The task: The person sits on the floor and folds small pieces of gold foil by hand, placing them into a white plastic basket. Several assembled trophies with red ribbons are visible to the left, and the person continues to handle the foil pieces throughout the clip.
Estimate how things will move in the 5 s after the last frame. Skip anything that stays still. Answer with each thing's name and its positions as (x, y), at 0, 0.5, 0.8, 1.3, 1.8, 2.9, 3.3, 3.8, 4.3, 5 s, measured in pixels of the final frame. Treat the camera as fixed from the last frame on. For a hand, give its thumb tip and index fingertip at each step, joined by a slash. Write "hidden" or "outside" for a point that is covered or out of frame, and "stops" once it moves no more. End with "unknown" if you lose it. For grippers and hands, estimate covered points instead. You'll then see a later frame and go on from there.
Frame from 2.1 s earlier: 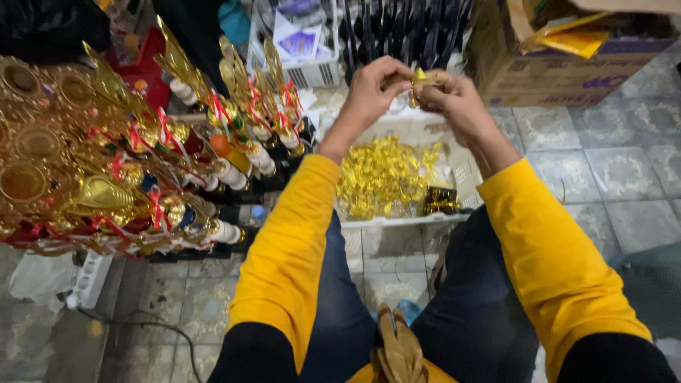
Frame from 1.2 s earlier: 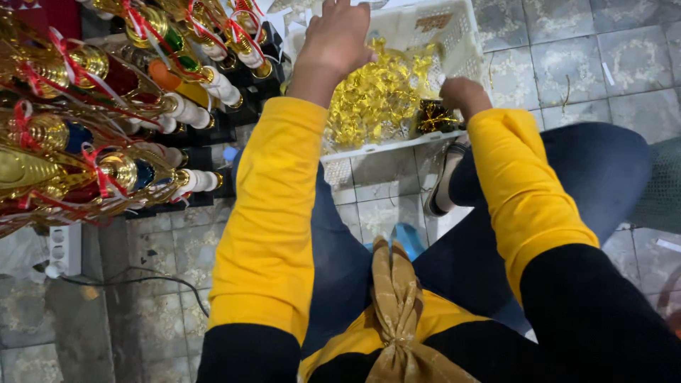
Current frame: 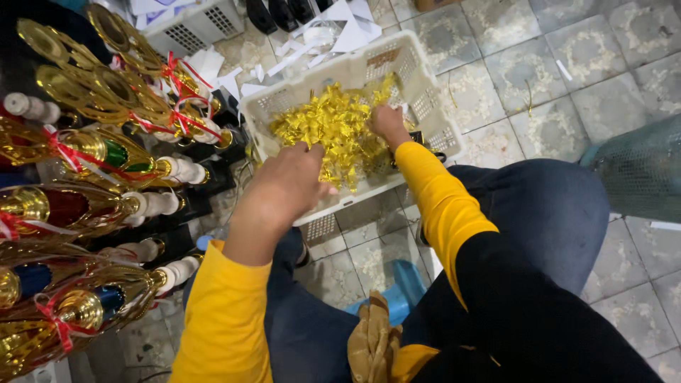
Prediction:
gold foil ribbon strip: hidden (333, 66) (344, 36) (326, 110) (310, 37) (318, 99) (320, 67) (299, 54) (310, 52) (308, 57)
left hand: (332, 191)/(318, 159) (329, 110)/(301, 70) (317, 99)/(320, 100) (315, 115)/(316, 113) (286, 76)/(291, 63) (325, 105)/(319, 82) (325, 94)/(315, 76) (310, 71)/(293, 52) (335, 86)/(311, 66) (329, 79)/(317, 64)
right hand: (367, 122)/(374, 119) (342, 55)/(324, 32) (367, 22)/outside (351, 34)/(326, 40) (358, 85)/(360, 97) (336, 91)/(325, 61) (330, 85)/(330, 64) (325, 98)/(317, 50) (326, 67)/(326, 9) (335, 88)/(331, 7)

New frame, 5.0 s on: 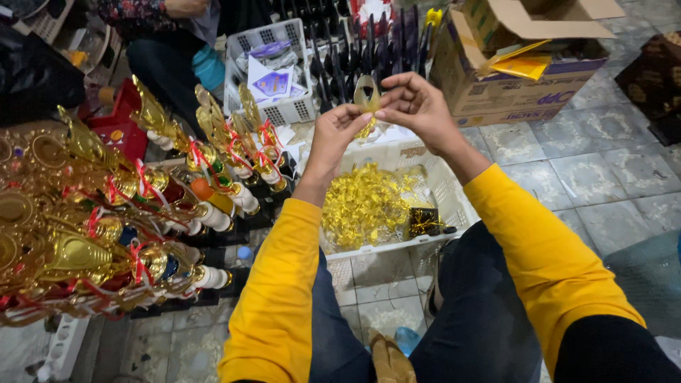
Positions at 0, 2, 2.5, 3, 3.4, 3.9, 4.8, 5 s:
gold foil ribbon strip: (367, 102) (377, 109) (373, 115) (371, 113) (374, 116) (371, 115) (375, 117) (376, 115)

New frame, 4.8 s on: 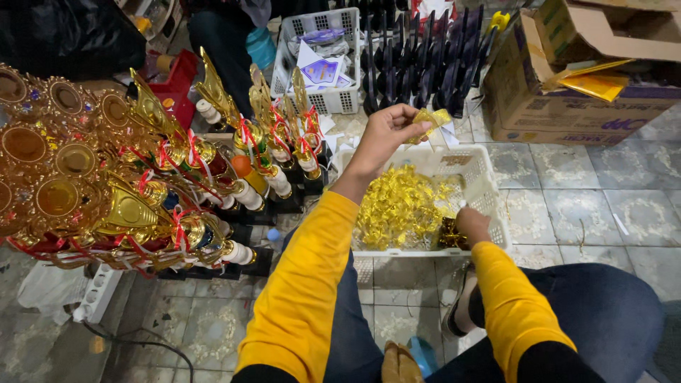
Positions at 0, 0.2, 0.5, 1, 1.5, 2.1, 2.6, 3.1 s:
thin gold twist tie: hidden hidden (517, 111) (447, 98) (432, 117) (423, 117) stops
left hand: (429, 125)/(425, 116) (431, 124)/(426, 115) (429, 122)/(423, 114) (419, 116)/(418, 113) (416, 113)/(419, 113) (424, 113)/(419, 106) (424, 116)/(418, 99) (418, 108)/(416, 97)
right hand: (461, 216)/(462, 217) (473, 195)/(469, 191) (501, 144)/(495, 133) (476, 103)/(482, 96) (440, 132)/(442, 115) (431, 127)/(429, 113) (427, 132)/(431, 107) (428, 124)/(432, 116)

